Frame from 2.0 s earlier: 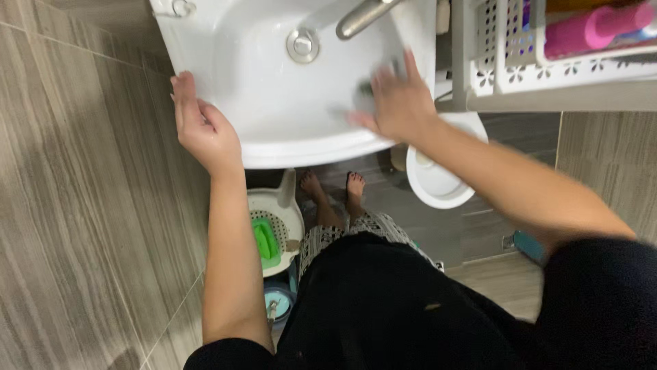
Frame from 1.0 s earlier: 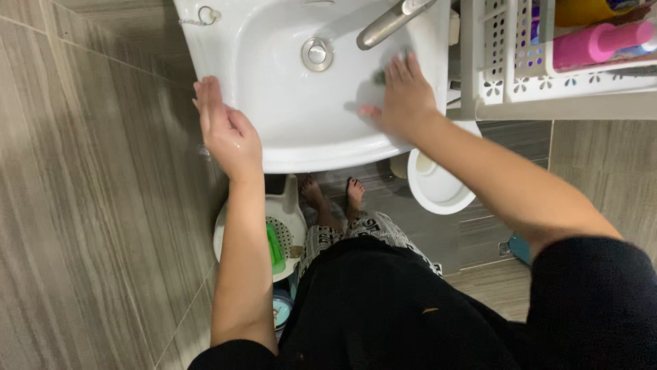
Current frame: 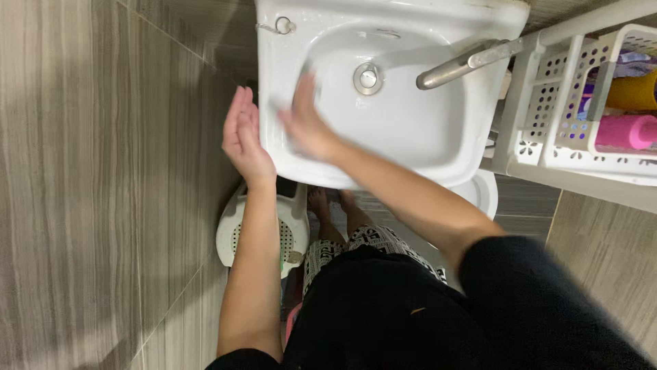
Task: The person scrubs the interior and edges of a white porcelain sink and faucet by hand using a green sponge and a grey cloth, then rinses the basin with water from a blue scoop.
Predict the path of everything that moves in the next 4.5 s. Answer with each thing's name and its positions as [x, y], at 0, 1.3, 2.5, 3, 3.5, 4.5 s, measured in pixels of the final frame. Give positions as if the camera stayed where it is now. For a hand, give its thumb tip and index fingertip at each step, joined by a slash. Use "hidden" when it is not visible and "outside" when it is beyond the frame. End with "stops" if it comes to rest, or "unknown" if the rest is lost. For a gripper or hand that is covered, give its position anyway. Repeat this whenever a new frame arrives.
grey-green scouring cloth: [309, 78] [328, 60] [370, 105] [348, 96] [348, 72] [332, 94]
left hand: [246, 117]/[245, 94] [271, 90]/[244, 67] [266, 94]/[240, 73] stops
right hand: [278, 106]/[306, 70] [296, 76]/[319, 60] [343, 137]/[357, 100] [332, 128]/[345, 90] [327, 112]/[343, 66] [321, 127]/[323, 88]

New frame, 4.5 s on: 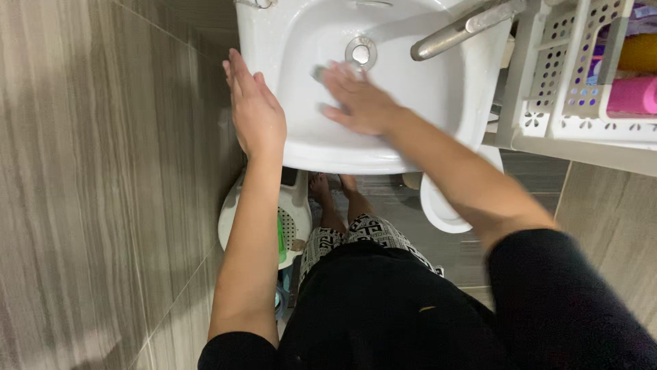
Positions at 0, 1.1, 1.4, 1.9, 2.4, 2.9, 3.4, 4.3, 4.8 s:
grey-green scouring cloth: [331, 73] [309, 107] [319, 45] [370, 107] [328, 196] [286, 233] [273, 229] stops
green scrub brush: [281, 236] [281, 236] [281, 236] [281, 236] [281, 236] [281, 236] [306, 268] [369, 136] [395, 125]
left hand: [259, 75]/[234, 51] [260, 74]/[237, 47] [255, 82]/[241, 51] [275, 158]/[259, 142] [329, 248]/[318, 245] [284, 283]/[274, 283] [281, 286]/[270, 288] [292, 124]/[278, 106] [284, 104]/[277, 101]
right hand: [321, 108]/[321, 68] [307, 138]/[297, 113] [288, 74]/[314, 42] [380, 148]/[375, 142] [346, 234]/[337, 230] [301, 263]/[297, 262] [309, 278]/[302, 278] [359, 146]/[375, 132] [380, 135]/[387, 119]

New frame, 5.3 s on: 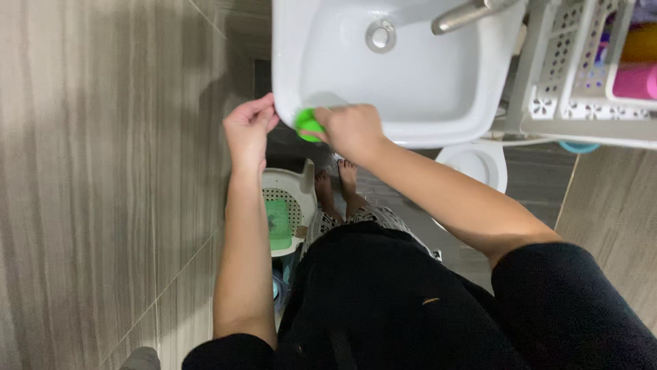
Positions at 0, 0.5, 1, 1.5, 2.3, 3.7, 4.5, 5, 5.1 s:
green scrub brush: [315, 124] [261, 58] [260, 37] outside outside outside [490, 16] [481, 34] [472, 50]
left hand: [269, 106]/[271, 96] [246, 93]/[252, 88] [264, 68]/[249, 53] [266, 70]/[252, 57] [267, 71]/[250, 57] [270, 71]/[254, 56] [267, 73]/[252, 59] stops
right hand: [303, 138]/[323, 123] [254, 65]/[274, 56] [257, 42]/[273, 32] outside outside outside outside [494, 18]/[506, 29] [480, 39]/[497, 45]

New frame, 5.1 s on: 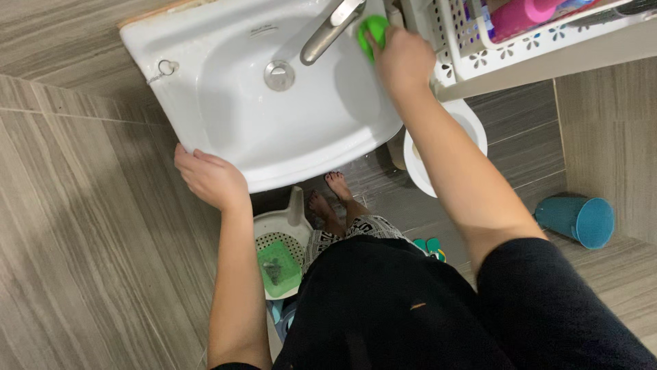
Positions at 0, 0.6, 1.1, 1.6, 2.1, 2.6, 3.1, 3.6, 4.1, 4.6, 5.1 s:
green scrub brush: [374, 37] [346, 48] [351, 50] [372, 67] [308, 129] [237, 119] [222, 76] [264, 39] [261, 42] [269, 124] [253, 73]
left hand: [198, 150]/[181, 145] [197, 152]/[180, 147] [196, 152]/[180, 145] [191, 157]/[181, 152] [192, 163]/[178, 160] [188, 161]/[175, 156] stops
right hand: [369, 30]/[389, 26] [352, 16]/[356, 36] [347, 29]/[355, 49] [368, 73]/[384, 64] [286, 138]/[310, 124] [231, 129]/[251, 118] [225, 103]/[229, 98] [268, 60]/[265, 54] [259, 70]/[258, 67] [253, 126]/[266, 120] [248, 89]/[264, 79]

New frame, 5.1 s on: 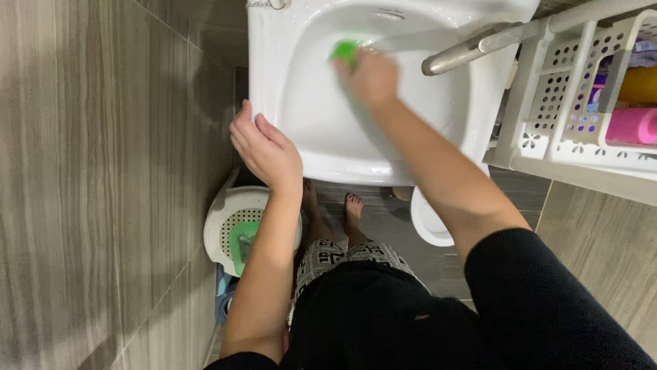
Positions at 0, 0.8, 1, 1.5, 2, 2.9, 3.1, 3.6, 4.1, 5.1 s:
green scrub brush: [348, 56] [456, 175] [458, 186] [338, 135] [356, 110] [449, 189] [453, 182] [444, 178] [492, 164] [297, 189]
right hand: [336, 68]/[353, 65] [446, 192]/[450, 189] [443, 205]/[441, 202] [341, 167]/[333, 157] [351, 137]/[343, 131] [454, 179]/[445, 177] [456, 177]/[447, 178] [470, 151]/[454, 144] [509, 158]/[487, 142] [298, 171]/[285, 177]

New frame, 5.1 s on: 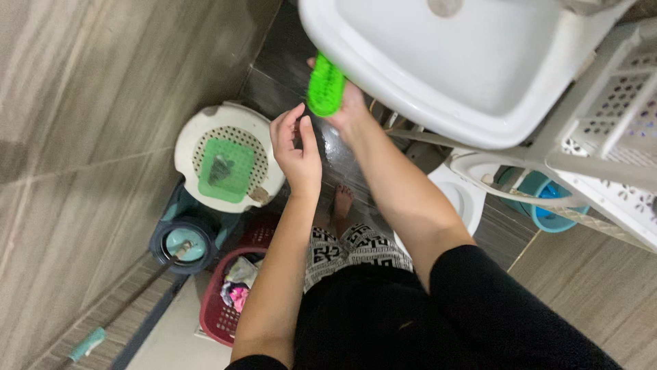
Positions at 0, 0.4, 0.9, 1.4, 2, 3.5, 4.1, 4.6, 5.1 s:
green scrub brush: [326, 84] [316, 72] [299, 45] [304, 45] hidden hidden hidden hidden [411, 143]
left hand: [307, 119]/[302, 105] [286, 80]/[280, 64] [252, 39]/[250, 27] [298, 19]/[307, 28] outside [399, 91]/[410, 85] [391, 104]/[402, 98] [402, 111]/[411, 106] [395, 111]/[412, 108]
right hand: [337, 64]/[322, 63] [315, 51]/[305, 49] [296, 25]/[284, 21] [326, 73]/[311, 80] [385, 140]/[383, 143] [431, 209]/[431, 198] [430, 209]/[431, 198] [426, 205]/[427, 192] [430, 209]/[433, 196]

